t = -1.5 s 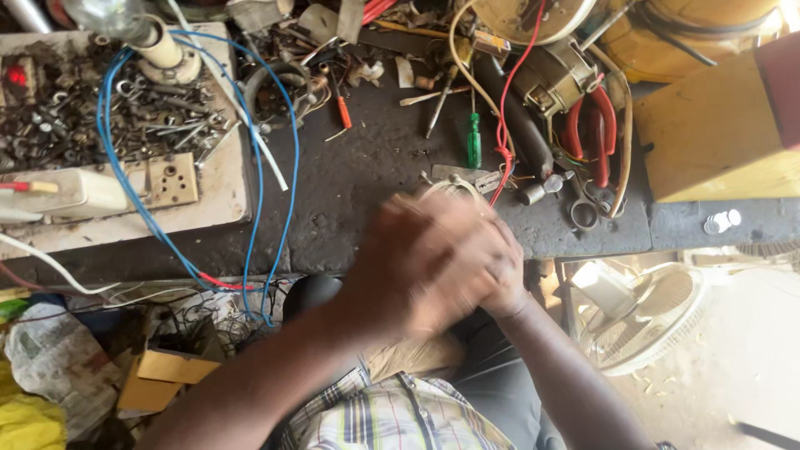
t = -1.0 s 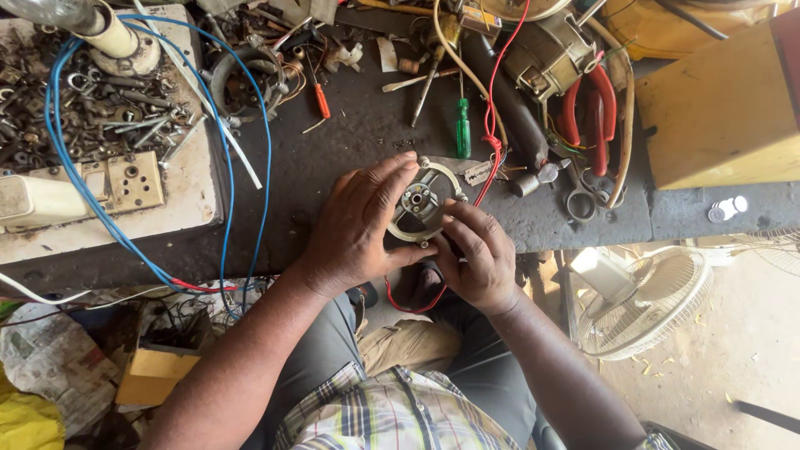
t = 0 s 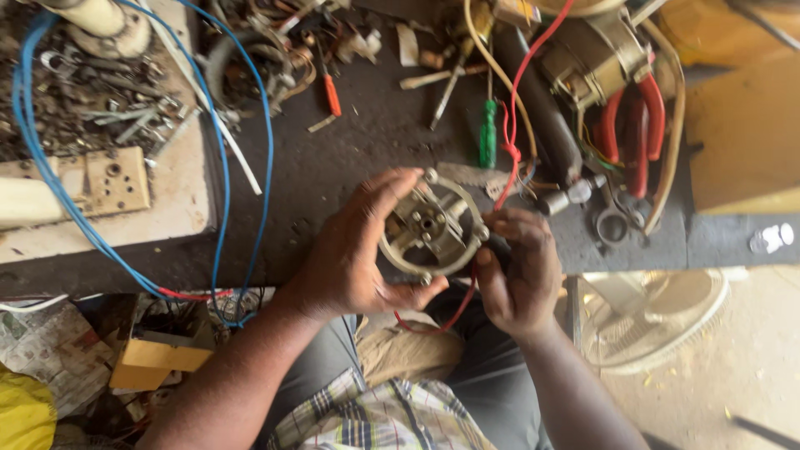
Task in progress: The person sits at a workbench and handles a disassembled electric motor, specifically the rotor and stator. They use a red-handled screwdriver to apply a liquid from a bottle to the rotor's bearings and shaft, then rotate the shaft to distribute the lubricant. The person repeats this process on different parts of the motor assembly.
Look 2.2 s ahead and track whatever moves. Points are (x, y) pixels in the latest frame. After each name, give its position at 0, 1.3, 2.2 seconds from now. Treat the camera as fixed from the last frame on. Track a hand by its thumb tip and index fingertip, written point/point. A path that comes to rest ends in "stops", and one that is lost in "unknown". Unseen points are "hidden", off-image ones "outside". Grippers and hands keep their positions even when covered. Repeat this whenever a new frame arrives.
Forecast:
round metal motor end cover: (430, 226) (418, 229) (413, 241)
left hand: (441, 281)/(407, 176) (393, 279)/(406, 171) (394, 313)/(399, 193)
right hand: (488, 252)/(501, 228) (471, 254)/(461, 239) (454, 260)/(443, 239)

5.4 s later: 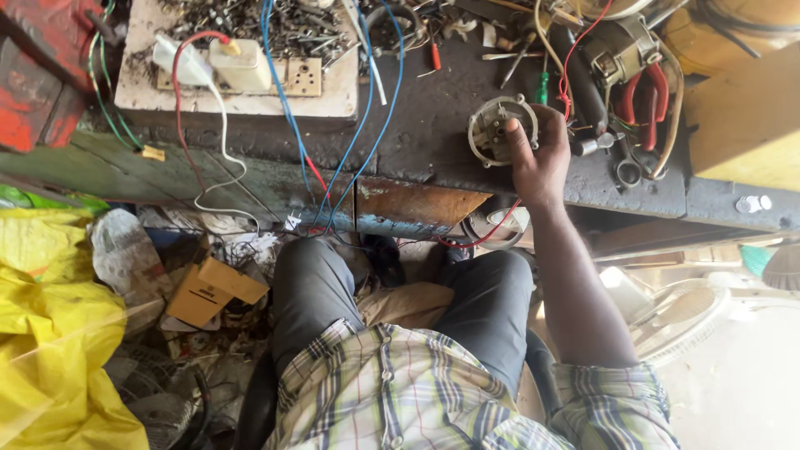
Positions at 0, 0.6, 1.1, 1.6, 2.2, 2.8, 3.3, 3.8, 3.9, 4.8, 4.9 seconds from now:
round metal motor end cover: (502, 131) (510, 100) (516, 103) (511, 114) (509, 122) (508, 121) (505, 125) (497, 127) (495, 126) (496, 128) (505, 123)
copper-wound motor stator with leads: hidden (453, 113) (451, 114) (451, 134) (448, 136) (452, 138) (451, 137) (440, 138) (430, 132) (382, 119) (382, 119)
left hand: (131, 266)/(9, 238) (445, 153)/(424, 89) (434, 151)/(431, 81) (429, 171)/(435, 93) (429, 170)/(431, 105) (435, 170)/(436, 103) (436, 170)/(430, 92) (428, 168)/(417, 97) (421, 164)/(409, 94) (475, 181)/(475, 95) (494, 183)/(494, 103)
right hand: (510, 122)/(528, 107) (509, 101)/(540, 84) (513, 106)/(542, 85) (511, 117)/(540, 98) (508, 120)/(533, 105) (507, 123)/(533, 110) (505, 127)/(530, 107) (505, 125)/(524, 112) (506, 125)/(523, 112) (506, 123)/(514, 112) (508, 123)/(514, 113)

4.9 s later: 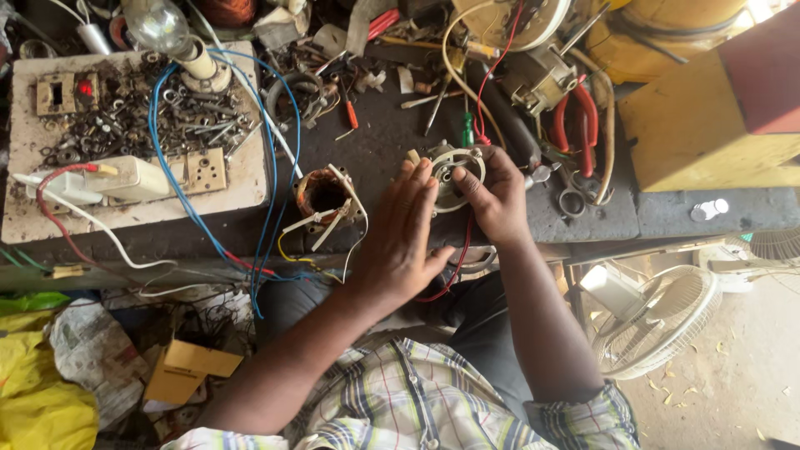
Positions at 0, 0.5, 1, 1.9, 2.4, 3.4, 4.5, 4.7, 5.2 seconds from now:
round metal motor end cover: (451, 177) (433, 193) (429, 186) (435, 199) (414, 183) (420, 193) (421, 198) (419, 197) (413, 197)
oil bottle with red nozzle: hidden hidden hidden hidden hidden (569, 205) (504, 187) (479, 181) (463, 176)
left hand: (450, 247)/(430, 177) (449, 228)/(404, 159) (451, 226)/(395, 157) (450, 246)/(412, 173) (434, 220)/(390, 159) (444, 228)/(390, 162) (448, 237)/(392, 169) stops

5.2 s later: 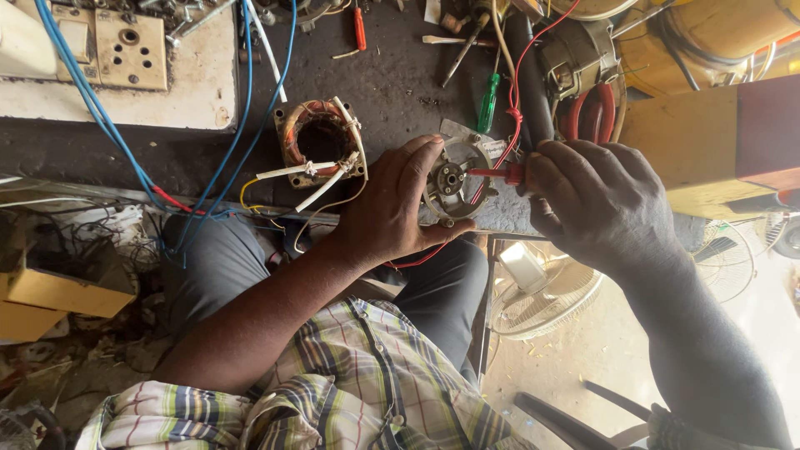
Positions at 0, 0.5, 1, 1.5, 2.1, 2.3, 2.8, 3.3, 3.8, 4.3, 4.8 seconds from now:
oil bottle with red nozzle: (525, 175) (523, 174) (523, 173) (522, 172) (520, 174) (517, 175) (512, 179) (512, 183) (519, 186) (519, 187) (511, 183)
right hand: (538, 179)/(534, 166) (537, 177)/(531, 163) (536, 179)/(534, 164) (535, 184)/(532, 160) (534, 186)/(530, 160) (525, 182)/(524, 162) (523, 187)/(518, 168) (520, 186)/(518, 171) (531, 193)/(526, 172) (529, 192)/(526, 175) (524, 190)/(517, 171)

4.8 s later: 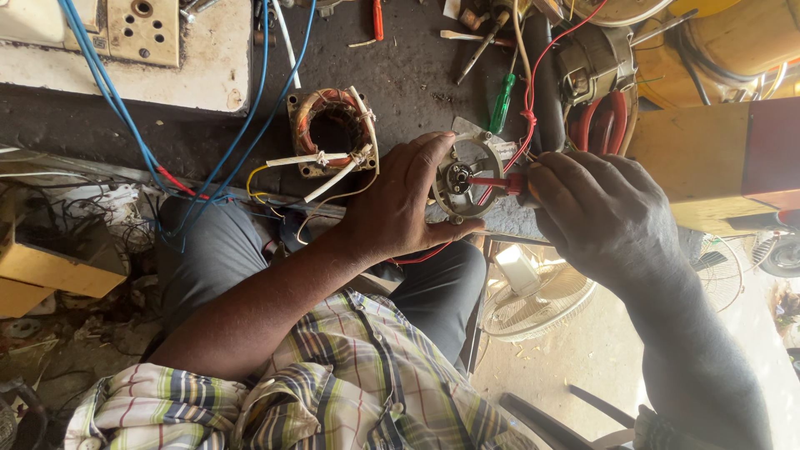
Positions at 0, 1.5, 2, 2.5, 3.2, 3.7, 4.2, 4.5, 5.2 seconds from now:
oil bottle with red nozzle: (525, 185) (536, 179) (528, 185) (516, 190) stops
right hand: (537, 193)/(533, 172) (540, 187)/(544, 167) (537, 195)/(536, 173) (530, 201)/(529, 177) (514, 207)/(520, 183) (523, 205)/(523, 176) (526, 205)/(525, 179) (516, 205)/(521, 180) (518, 205)/(525, 179)

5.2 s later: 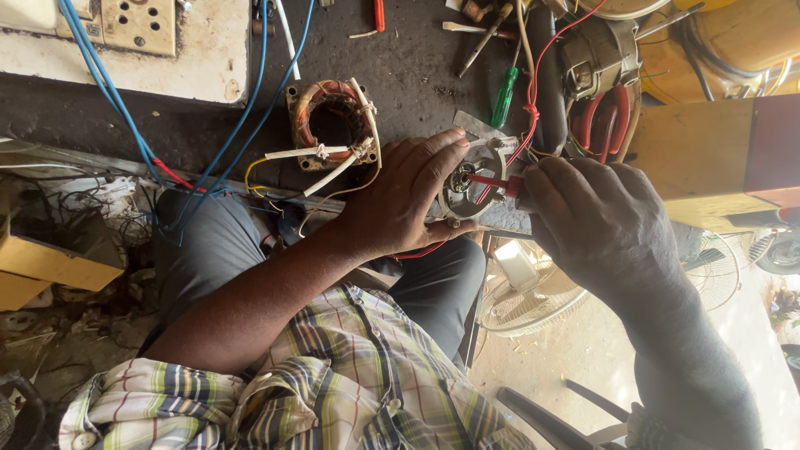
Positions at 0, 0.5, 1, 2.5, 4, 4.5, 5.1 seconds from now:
round metal motor end cover: (472, 179) (471, 177) (473, 177) (481, 179) (469, 203) (477, 211) (474, 208)
oil bottle with red nozzle: (519, 188) (525, 187) (532, 187) (545, 201) (553, 216) (534, 223) (528, 223)
left hand: (475, 232)/(462, 143) (476, 230)/(456, 138) (477, 231)/(459, 143) (466, 220)/(489, 154) (474, 249)/(447, 170) (483, 259)/(463, 170) (482, 260)/(464, 170)
right hand: (522, 201)/(530, 173) (528, 192)/(536, 168) (537, 198)/(545, 172) (546, 223)/(549, 199) (546, 238)/(560, 207) (533, 247)/(538, 215) (531, 239)/(532, 213)

